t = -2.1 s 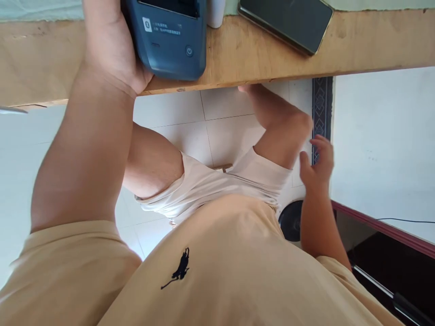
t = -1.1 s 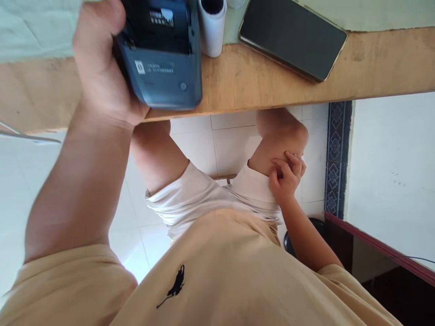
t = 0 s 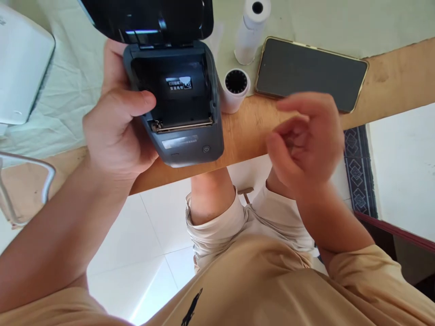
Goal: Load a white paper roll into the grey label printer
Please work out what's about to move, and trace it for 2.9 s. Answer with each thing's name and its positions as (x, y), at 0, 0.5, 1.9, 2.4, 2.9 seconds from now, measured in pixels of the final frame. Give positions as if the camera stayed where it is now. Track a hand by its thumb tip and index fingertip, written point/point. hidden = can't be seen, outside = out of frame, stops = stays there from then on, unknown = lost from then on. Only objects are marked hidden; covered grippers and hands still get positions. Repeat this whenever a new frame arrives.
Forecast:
grey label printer: (178, 107) hidden (180, 116) (186, 119) hidden
white paper roll with wide black core: (235, 91) (243, 103) (274, 90) (212, 69) (194, 81)
right hand: (270, 139)/(274, 115) (250, 123)/(238, 93) (264, 115)/(275, 59) (216, 107)/(198, 49) (202, 93)/(204, 77)

